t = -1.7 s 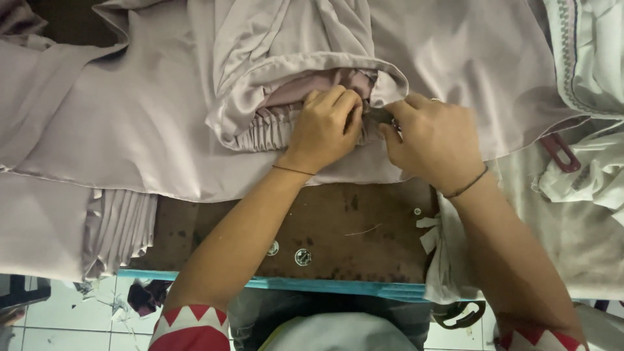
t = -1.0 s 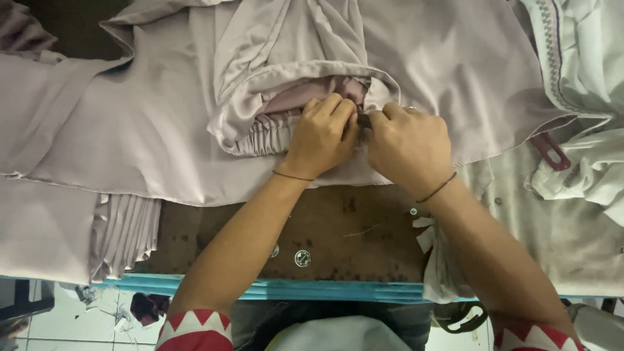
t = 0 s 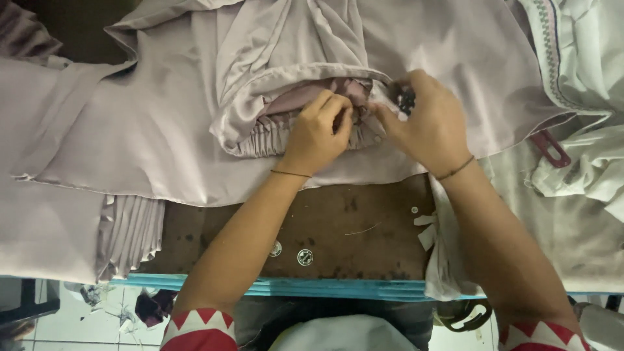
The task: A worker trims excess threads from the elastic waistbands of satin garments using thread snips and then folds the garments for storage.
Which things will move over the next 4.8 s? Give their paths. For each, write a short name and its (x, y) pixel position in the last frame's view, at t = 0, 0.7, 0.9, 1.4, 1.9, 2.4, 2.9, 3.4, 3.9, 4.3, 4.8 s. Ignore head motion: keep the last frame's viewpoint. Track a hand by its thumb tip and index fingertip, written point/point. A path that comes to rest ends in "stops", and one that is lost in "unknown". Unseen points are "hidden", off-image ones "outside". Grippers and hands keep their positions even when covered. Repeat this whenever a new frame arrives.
mauve satin garment with elastic waistband: (297, 70) (296, 55) (300, 59) (304, 59) (303, 63) (303, 62) (302, 62) (308, 62) (306, 63) (304, 62) (309, 55)
black thread snips: (404, 99) (394, 98) (393, 100) (420, 94) (393, 118) (397, 109) (390, 118) (406, 111) (457, 69) (427, 76) (408, 89)
left hand: (350, 111)/(351, 109) (360, 106)/(361, 95) (367, 118)/(366, 105) (367, 111)/(365, 108) (366, 109)/(366, 107) (367, 108)/(370, 87) (367, 107)/(370, 87) (367, 101)/(369, 94) (410, 227)/(378, 223) (290, 91)/(280, 72) (306, 63)/(306, 61)
right hand: (373, 108)/(393, 87) (394, 115)/(390, 90) (394, 113)/(388, 92) (394, 93)/(398, 79) (395, 130)/(399, 117) (389, 116)/(395, 105) (388, 123)/(389, 113) (396, 113)/(401, 106) (434, 63)/(448, 47) (407, 72)/(413, 60) (394, 88)/(402, 54)

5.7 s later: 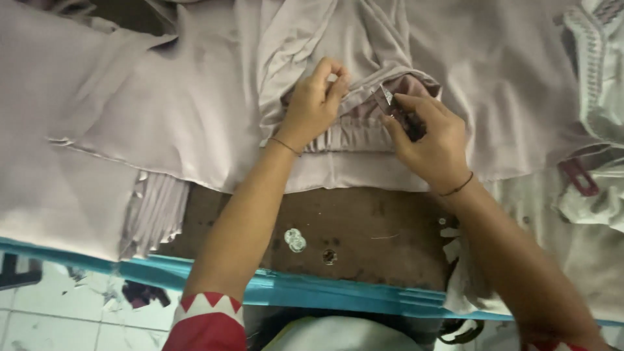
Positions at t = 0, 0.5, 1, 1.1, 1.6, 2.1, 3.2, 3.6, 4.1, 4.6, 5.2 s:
mauve satin garment with elastic waistband: (353, 70) (351, 69) (353, 70) (354, 69) (356, 68) (355, 66) (350, 70) (337, 87) (337, 78) (328, 82) (336, 73)
black thread snips: (401, 114) (374, 114) (373, 115) (376, 112) (400, 106) (400, 102) (465, 106) (446, 106) (446, 100) (455, 94) (459, 89)
left hand: (347, 78)/(344, 81) (346, 78)/(343, 83) (345, 77)/(343, 84) (345, 76)/(343, 84) (345, 76)/(343, 85) (345, 77)/(344, 84) (289, 161)/(264, 119) (252, 133)/(249, 121) (268, 134)/(263, 111) (232, 127)/(223, 110) (248, 94)/(262, 83)
right hand: (384, 117)/(398, 97) (359, 119)/(370, 100) (360, 118)/(367, 103) (363, 118)/(372, 100) (386, 107)/(398, 90) (387, 104)/(397, 88) (445, 113)/(459, 127) (424, 119)/(445, 128) (415, 122)/(429, 92) (444, 116)/(440, 96) (441, 92)/(458, 121)

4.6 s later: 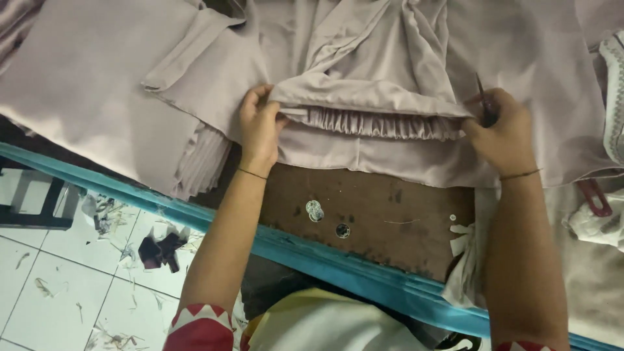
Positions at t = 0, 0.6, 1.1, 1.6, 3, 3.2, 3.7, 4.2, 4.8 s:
black thread snips: (486, 103) (490, 99) (487, 108) (501, 96) (339, 120) stops
left hand: (279, 104)/(275, 89) (297, 78)/(310, 71) (303, 87)/(292, 65) (310, 121)/(309, 118) (308, 110)/(312, 109) (308, 110)/(312, 109) (309, 112)/(313, 112) stops
right hand: (472, 122)/(471, 104) (472, 100)/(484, 129) (465, 104)/(487, 104) (496, 93)/(497, 98) (328, 126)/(330, 110) (330, 127)/(332, 111) (329, 129)/(331, 116) (327, 128)/(330, 117) (328, 133)/(332, 115)

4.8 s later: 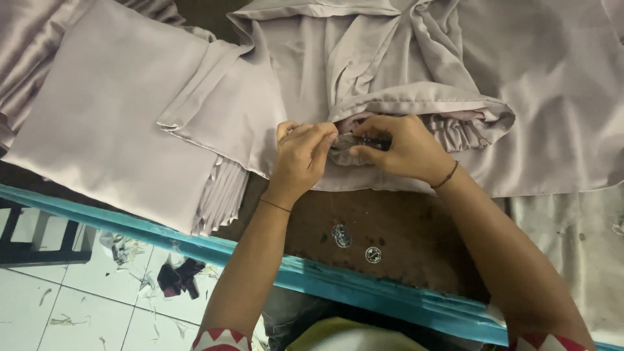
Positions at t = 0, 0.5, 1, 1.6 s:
mauve satin garment with elastic waistband: (406, 86) (401, 84) (421, 85) (421, 82)
black thread snips: (363, 141) (481, 97) (504, 108) (525, 119)
left hand: (334, 134)/(337, 136) (330, 131)/(335, 134) (298, 153)/(302, 165) (310, 215)/(304, 210)
right hand: (353, 152)/(355, 133) (438, 118)/(430, 100) outside (493, 126)/(509, 117)

